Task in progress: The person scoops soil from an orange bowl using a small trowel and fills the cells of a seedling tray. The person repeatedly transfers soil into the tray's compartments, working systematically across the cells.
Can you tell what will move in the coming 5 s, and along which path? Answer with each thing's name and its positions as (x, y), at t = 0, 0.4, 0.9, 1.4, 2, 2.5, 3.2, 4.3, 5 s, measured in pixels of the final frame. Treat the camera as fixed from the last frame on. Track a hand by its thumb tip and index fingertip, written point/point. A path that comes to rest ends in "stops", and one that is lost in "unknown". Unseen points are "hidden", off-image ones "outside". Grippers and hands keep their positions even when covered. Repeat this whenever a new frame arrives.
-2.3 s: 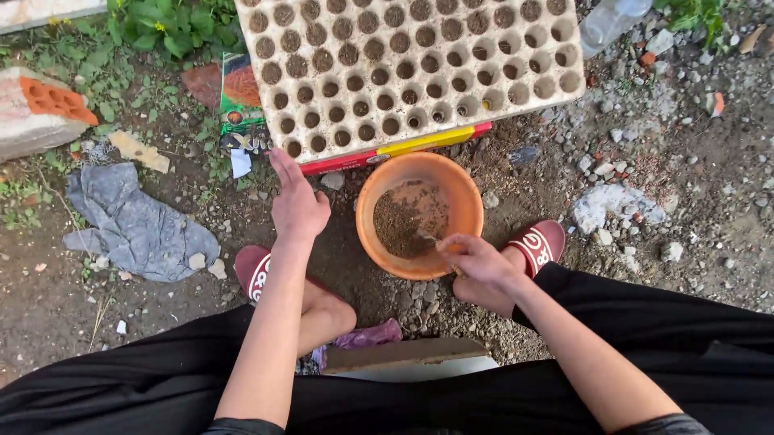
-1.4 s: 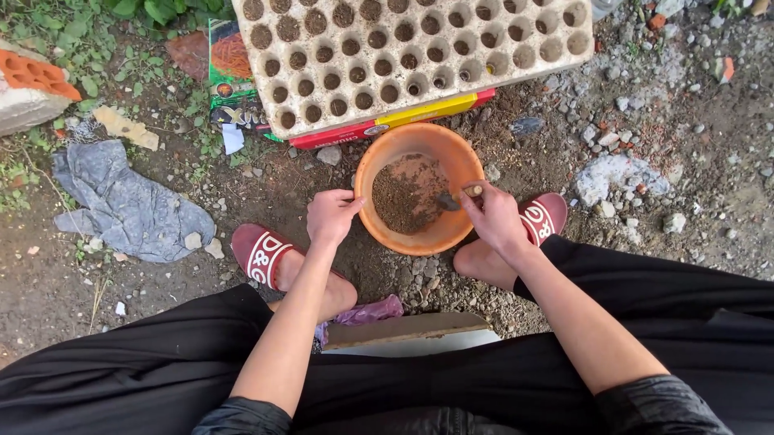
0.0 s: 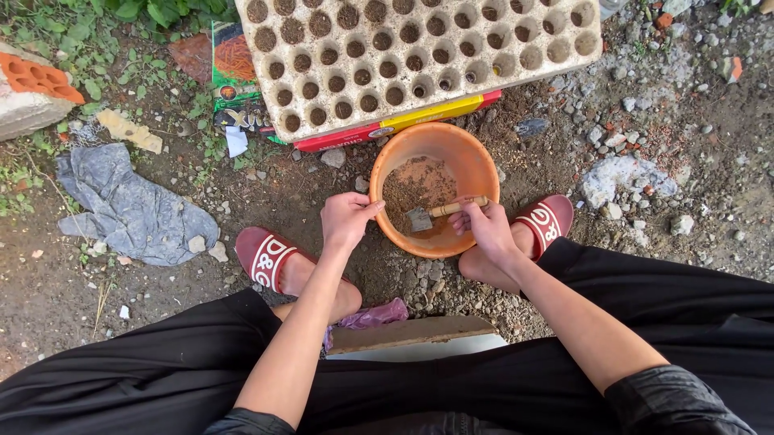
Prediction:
small trowel with wooden handle: (444, 211) (452, 203) (476, 149) (473, 73) (456, 69) (451, 200) (426, 208) (478, 84) (478, 81)
left hand: (382, 205)/(376, 203) (390, 202)/(383, 198) (299, 158)/(274, 145) (317, 157)/(280, 122) (319, 165)/(275, 109) stops
right hand: (464, 200)/(453, 213) (484, 195)/(470, 199) (517, 144)/(500, 146) (516, 58)/(502, 69) (465, 70)/(461, 67) (461, 195)/(461, 213) (445, 195)/(436, 214) (519, 70)/(500, 87) (515, 62)/(498, 90)

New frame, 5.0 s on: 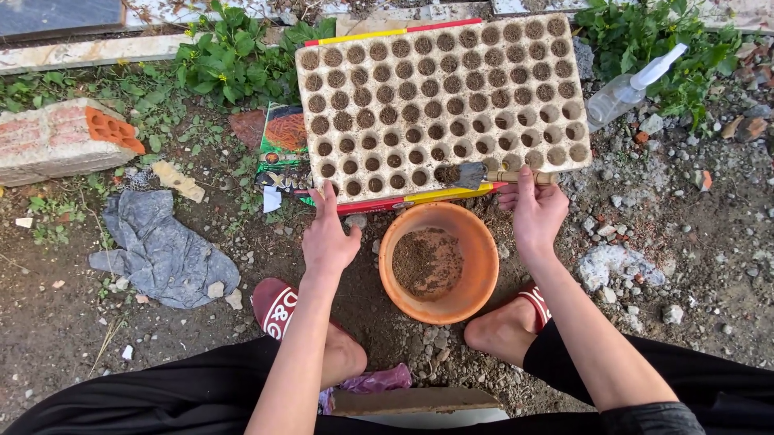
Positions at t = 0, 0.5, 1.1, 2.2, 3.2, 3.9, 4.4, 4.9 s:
small trowel with wooden handle: (496, 176) (500, 187) (506, 206) (475, 204) (471, 206) (474, 156) (497, 151) (477, 203)
right hand: (527, 166)/(512, 185) (538, 184)/(521, 188) (534, 189)/(521, 197) (483, 226)/(481, 211) (477, 226)/(477, 209) (502, 169)/(494, 153) (531, 160)/(521, 149) (519, 196)/(503, 192)

